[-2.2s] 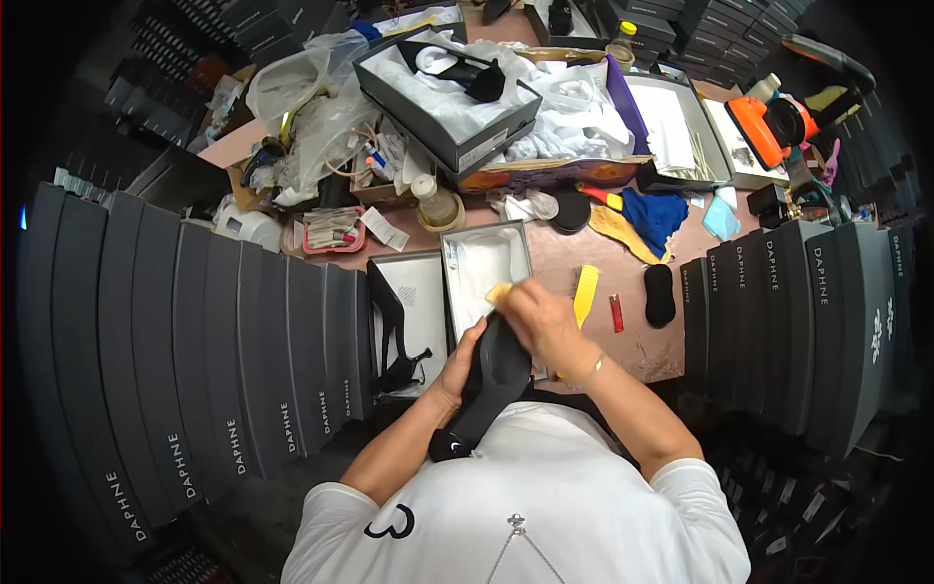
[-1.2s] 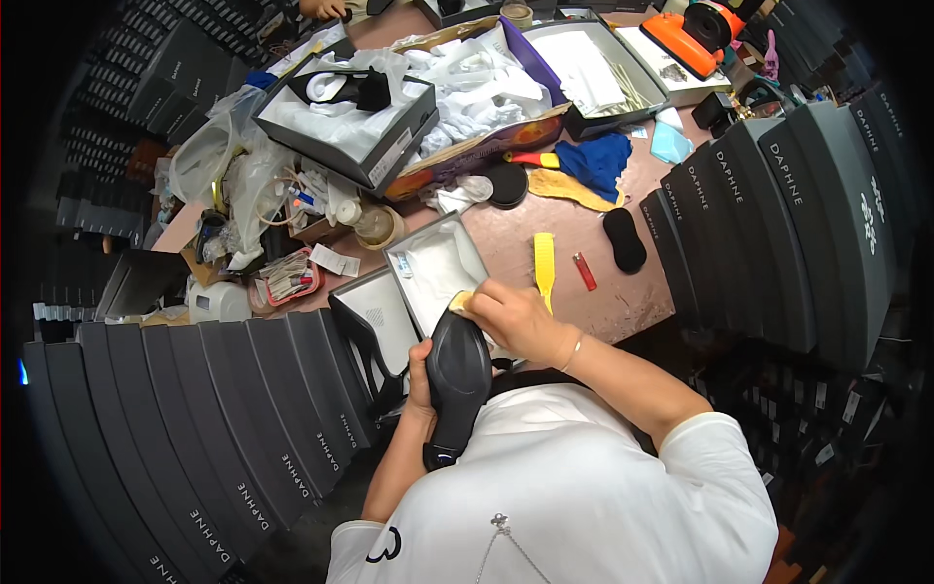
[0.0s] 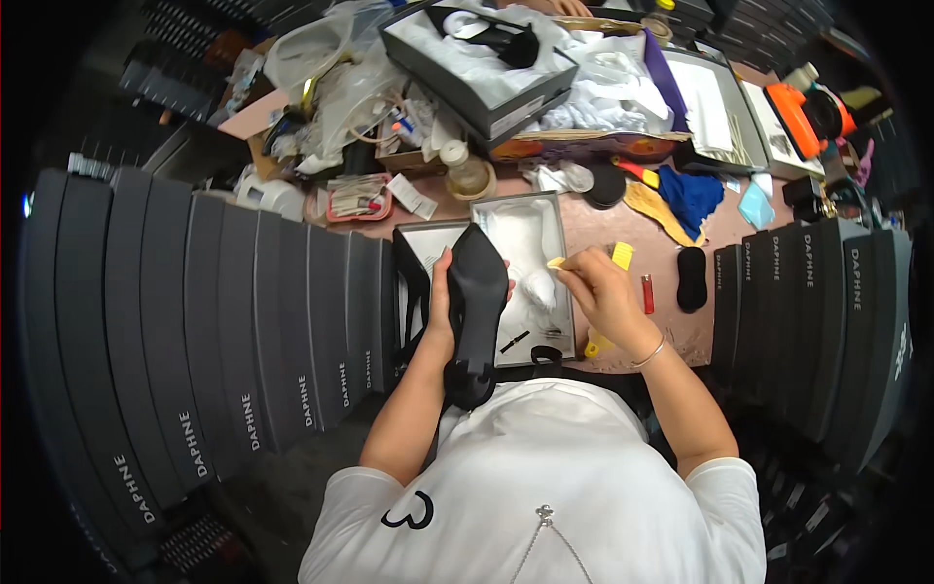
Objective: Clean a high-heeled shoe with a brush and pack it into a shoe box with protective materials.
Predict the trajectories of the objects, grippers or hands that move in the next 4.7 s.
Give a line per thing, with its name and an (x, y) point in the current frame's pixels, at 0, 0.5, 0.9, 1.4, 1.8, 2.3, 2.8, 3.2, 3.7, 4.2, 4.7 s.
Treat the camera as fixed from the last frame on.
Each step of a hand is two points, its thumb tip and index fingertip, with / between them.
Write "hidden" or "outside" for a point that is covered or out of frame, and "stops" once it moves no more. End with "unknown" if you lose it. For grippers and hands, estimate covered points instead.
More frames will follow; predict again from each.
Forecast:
black high-heeled shoe: (474, 310) (498, 329) (475, 331) (490, 296) (501, 269) (490, 271) (486, 269) (503, 257) (478, 270) (496, 282) (538, 266)
yellow insole-shaped cleaning pad: (560, 267) (518, 321) (645, 282) (621, 288) stops
black oval sponge: (692, 279) (692, 279) (692, 279) (689, 264) (612, 185) (567, 293) (561, 297) (520, 329) (577, 299) (613, 278) (661, 294)
left hand: (444, 246)/(499, 262) (457, 258)/(510, 270) (465, 325)/(497, 332) (480, 250)/(505, 271) (483, 229)/(502, 248) (482, 247)/(514, 257) (481, 266)/(517, 273) (492, 263)/(525, 277) (461, 236)/(501, 254) (492, 248)/(519, 270) (526, 273)/(518, 247)
right hand: (563, 277)/(567, 272) (532, 333)/(532, 326) (641, 252)/(644, 251) (686, 279)/(694, 259) (613, 197)/(614, 181) (581, 318)/(568, 299) (561, 321)/(566, 274) (527, 341)/(498, 292) (530, 367)/(515, 318) (619, 306)/(625, 264) (553, 289)/(562, 239)

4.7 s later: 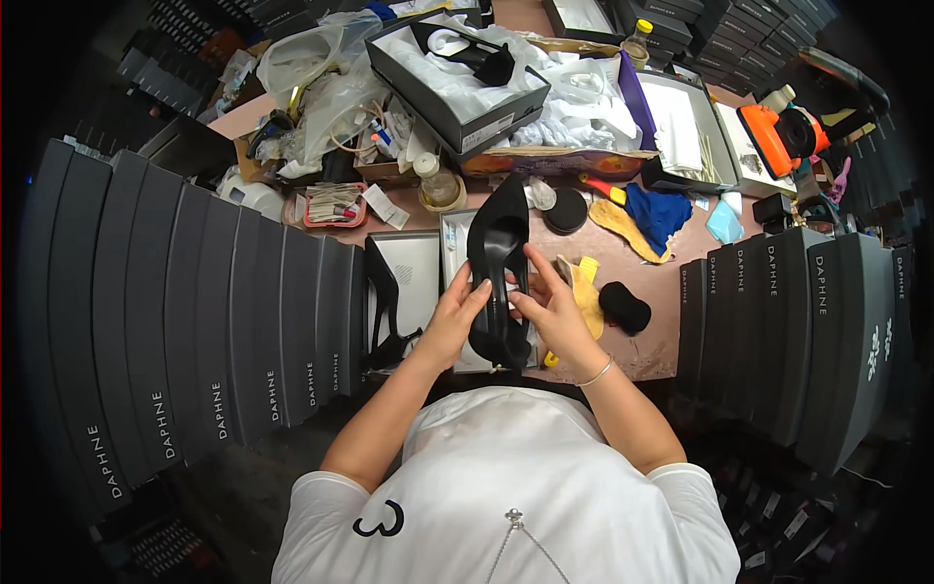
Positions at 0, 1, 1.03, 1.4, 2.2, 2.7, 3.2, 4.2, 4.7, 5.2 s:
black high-heeled shoe: (499, 274) (496, 335) (498, 335) (502, 338) (433, 319) (491, 301) (491, 321) (498, 325) (464, 312) (448, 322)
yellow insole-shaped cleaning pad: (585, 302) (585, 302) (585, 302) (585, 302) (585, 302) (585, 302) (585, 302) (585, 302) (585, 302) (608, 271)
white paper stuffing wad: hidden hidden hidden hidden hidden hidden (487, 305) (493, 296) (455, 269) (472, 269)
left hand: (486, 280)/(481, 257) (484, 347)/(479, 337) (483, 347)/(479, 338) (442, 316)/(456, 318) (392, 304)/(442, 313) (487, 305)/(492, 295) (453, 312)/(498, 306) (478, 316)/(506, 322) (458, 300)/(486, 308) (468, 303)/(497, 307)
right hand: (513, 297)/(524, 250) (497, 349)/(488, 307) (498, 352)/(489, 310) (511, 367)/(506, 327) (504, 300)/(493, 280) (500, 315)/(492, 283) (500, 334)/(484, 303) (484, 311)/(511, 225) (540, 293)/(574, 237) (585, 319)/(600, 285)

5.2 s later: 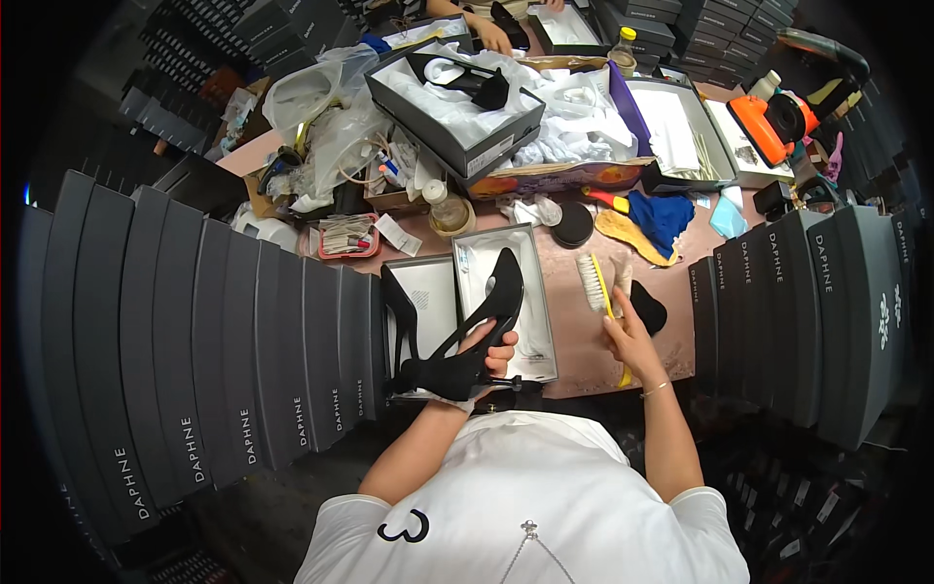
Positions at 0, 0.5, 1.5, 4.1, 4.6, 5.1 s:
black high-heeled shoe: (470, 339) (490, 322) (499, 316) (440, 366) (446, 344) (473, 371)
yellow brush: (600, 302) (652, 223) (530, 283) (538, 284) (612, 348) (522, 340)
yellow insole-shaped cleaning pad: (622, 277) (597, 275) stops
white paper stuffing wad: (490, 286) (504, 283) hidden (435, 369) (436, 339) (468, 312)
left hand: (488, 320)/(517, 322) (501, 315)/(512, 323) (511, 338)/(491, 279) (471, 319)/(491, 313) (444, 301)/(475, 311) (440, 288)/(466, 291)
right hand: (603, 327)/(615, 293) (670, 264)/(660, 231) (588, 277)/(567, 244) (540, 334)/(556, 263) (629, 366)/(605, 334) (544, 374)/(523, 333)

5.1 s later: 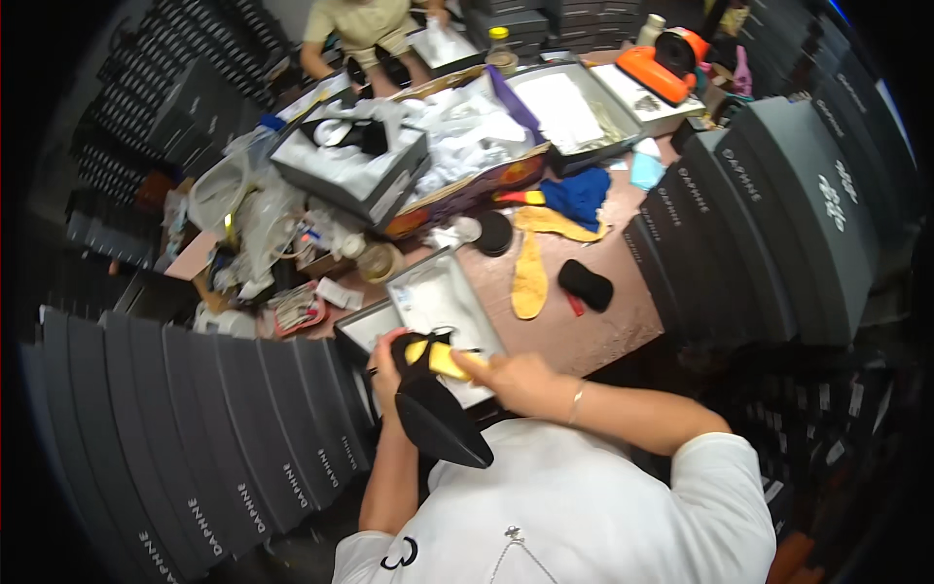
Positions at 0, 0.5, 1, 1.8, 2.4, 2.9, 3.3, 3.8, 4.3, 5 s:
black high-heeled shoe: (433, 401) (453, 339) stops
black high-heeled shoe: (352, 350) (352, 350) (351, 377) (414, 396) (376, 520) (326, 565) outside outside outside outside
yellow brush: (445, 361) (486, 337) (453, 353) (427, 387) (401, 481) (381, 552) outside outside outside outside
white paper stuffing wad: (416, 350) (436, 319) stops
left hand: (377, 337)/(403, 331) (440, 389)/(475, 401) (388, 390)/(386, 382) (384, 427)/(384, 391) (382, 474)/(409, 474) (339, 501)/(366, 498) (377, 541)/(400, 554) outside outside outside
right hand: (496, 383)/(461, 353) (507, 358)/(500, 326) (469, 375)/(465, 338) (410, 427)/(432, 364) (414, 503)/(421, 482) (374, 570)/(400, 561) outside outside outside outside

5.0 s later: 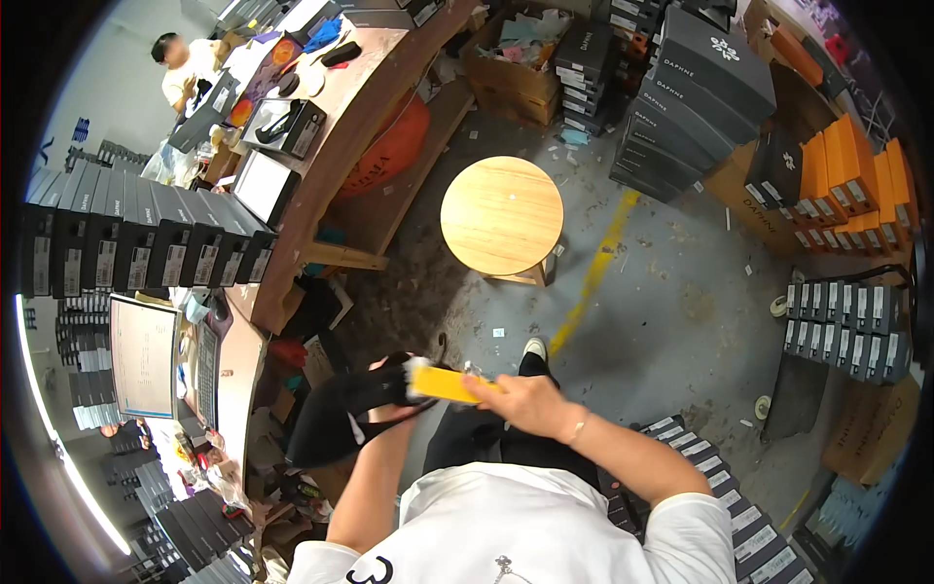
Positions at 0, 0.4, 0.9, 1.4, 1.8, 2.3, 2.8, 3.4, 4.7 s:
black high-heeled shoe: (355, 409) (380, 405) (333, 365) (314, 308) (246, 236) (236, 199) (265, 122) (252, 97) (254, 109)
yellow brush: (452, 385) (506, 386) (565, 354) (483, 267) (375, 172) (309, 125) (331, 53) (288, 54) (275, 58)
left hand: (378, 363)/(397, 358) (387, 350)/(413, 348) (352, 326)/(374, 322) (342, 280)/(357, 270) (283, 215)/(297, 201) (280, 164)/(290, 160) (284, 101)/(303, 93) (287, 99)/(315, 96) (260, 109)/(271, 104)
right hand: (486, 406)/(467, 379) (535, 407)/(520, 381) (577, 382)/(579, 345) (485, 291)/(493, 264) (363, 196)/(390, 175) (290, 148)/(329, 126) (333, 65)/(340, 44) (293, 78)/(286, 46) (297, 45)/(285, 44)

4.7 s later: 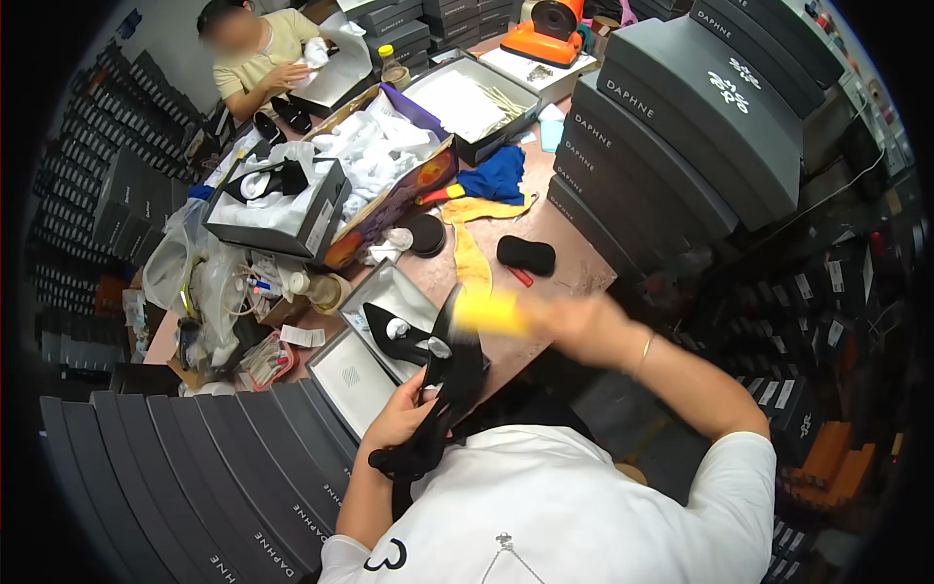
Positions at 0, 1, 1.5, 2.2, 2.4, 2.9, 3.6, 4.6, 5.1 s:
black high-heeled shoe: (400, 336) (400, 336) (400, 336) (400, 336) (400, 336) (400, 336) (375, 371) (426, 414) (429, 419)
black high-heeled shoe: (438, 394) (456, 389) (429, 361) (434, 374) (438, 365) (350, 385) (374, 395) stops
yellow brush: (496, 314) (485, 285) (449, 439) (476, 306) (441, 402) (444, 317) (456, 353) (433, 400) (388, 353)
left hand: (449, 400)/(450, 363) (346, 414)/(380, 393) (392, 383)/(417, 367) (425, 430)/(403, 385) (425, 435)/(405, 394) (373, 421)/(336, 403) (390, 374)/(407, 341) (456, 446)/(458, 431) (458, 449)/(459, 430)
right hand: (546, 325)/(528, 307) (494, 291)/(490, 312) (496, 380)/(468, 366) (527, 318)/(505, 303) (509, 352)/(483, 332) (468, 353)/(461, 290) (461, 392)/(451, 361) (484, 417)/(455, 389) (431, 379)/(410, 345)

